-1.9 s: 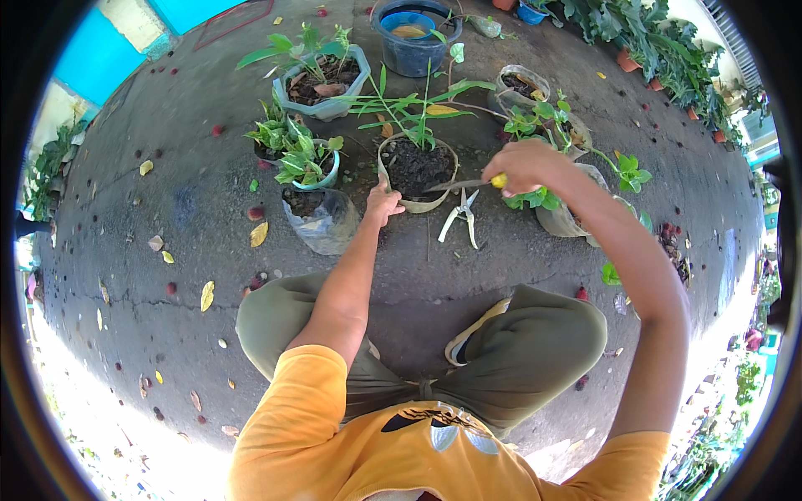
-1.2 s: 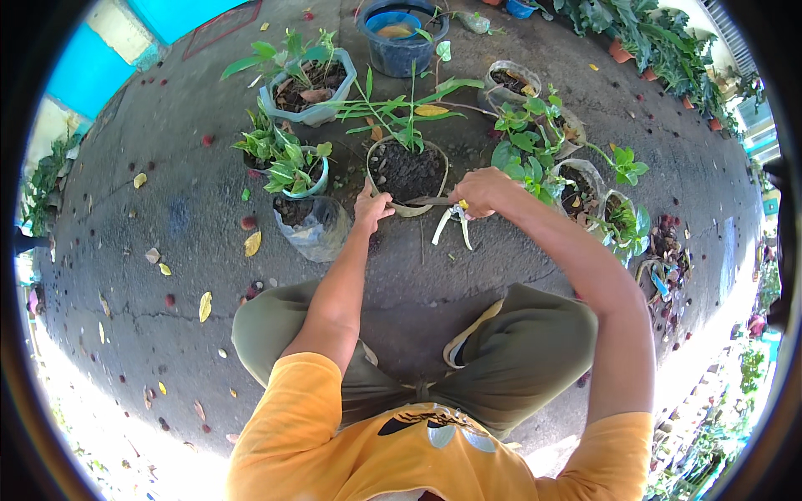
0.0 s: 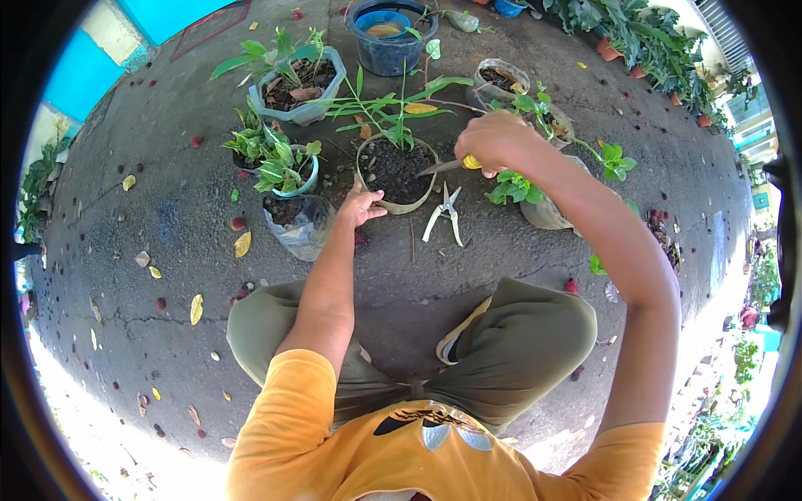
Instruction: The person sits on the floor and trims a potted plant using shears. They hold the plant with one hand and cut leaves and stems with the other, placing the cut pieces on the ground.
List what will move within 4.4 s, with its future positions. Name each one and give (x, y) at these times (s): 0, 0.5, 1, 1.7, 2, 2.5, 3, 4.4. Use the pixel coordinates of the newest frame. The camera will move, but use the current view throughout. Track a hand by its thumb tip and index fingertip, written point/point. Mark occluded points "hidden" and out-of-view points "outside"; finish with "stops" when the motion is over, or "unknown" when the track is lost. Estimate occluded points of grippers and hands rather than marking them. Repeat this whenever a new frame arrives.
large knife with yellow-banded handle: (451, 165) (450, 171) (438, 189) (425, 200) (447, 187) (435, 183) (421, 187) (462, 168)
left hand: (383, 194)/(358, 177) (381, 190)/(355, 176) (372, 186)/(372, 173) (362, 182)/(360, 174) (366, 183)/(362, 176) (361, 159)/(367, 142) (357, 163)/(356, 146) (368, 169)/(370, 161)
right hand: (486, 172)/(473, 161) (490, 177)/(466, 164) (462, 198)/(455, 187) (446, 213)/(441, 197) (474, 206)/(466, 190) (457, 197)/(452, 190) (438, 204)/(436, 193) (480, 182)/(476, 168)

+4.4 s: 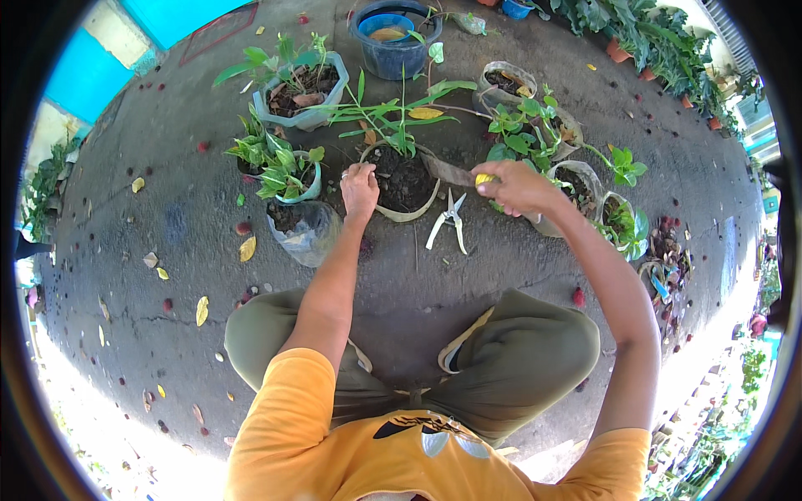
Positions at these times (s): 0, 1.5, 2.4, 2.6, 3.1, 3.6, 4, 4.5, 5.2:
large knife with yellow-banded handle: (461, 177) (486, 196) (495, 205) stops
white-handled pruning shears: (450, 214) (464, 215) (470, 200) (454, 186) (391, 126) (443, 138) (407, 112) (412, 117) (448, 154)
yellow leaf: (425, 113) (425, 113) (425, 113) (425, 113) (425, 113) (425, 113) (416, 113) (418, 119) (450, 150)
dry brown leaf: (368, 134) (368, 134) (368, 134) (368, 134) hidden hidden hidden hidden (362, 156)
left hand: (372, 175)/(373, 168) (452, 229)/(457, 221) (440, 233)/(433, 219) (451, 184)/(453, 181) (388, 105)/(386, 104) (354, 137)/(355, 137) (373, 149)/(375, 133) (370, 139)/(368, 133) (372, 158)/(363, 161)
right hand: (482, 190)/(478, 175) (494, 233)/(488, 213) (477, 215)/(472, 199) (467, 197)/(456, 180) (423, 149)/(432, 83) (454, 167)/(463, 148) (414, 142)/(418, 126) (421, 146)/(425, 132) (440, 156)/(445, 158)

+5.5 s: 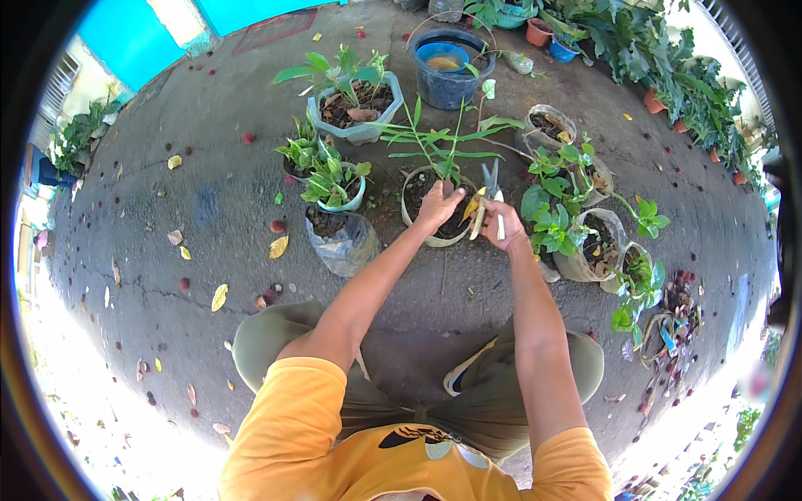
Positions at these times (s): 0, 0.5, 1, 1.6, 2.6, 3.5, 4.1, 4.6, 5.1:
white-handled pruning shears: (490, 198) (467, 209) (460, 207) (479, 199) (487, 217) (472, 210) (449, 227) stops
yellow leaf: (472, 207) (441, 223) (433, 194) (447, 225) (451, 236) (441, 199) (423, 208) stops
left hand: (461, 190)/(446, 186) (453, 224)/(458, 212) (426, 204)/(425, 179) (453, 217)/(462, 207) (464, 234)/(464, 217) (444, 203)/(445, 193) (429, 201)/(429, 198) stops
right hand: (488, 203)/(478, 198) (466, 217)/(449, 210) (442, 214)/(451, 204) (461, 208)/(470, 199) (469, 216)/(476, 209) (457, 208)/(459, 204) (438, 238)/(457, 231) (438, 238)/(452, 238) (440, 244)/(450, 250)

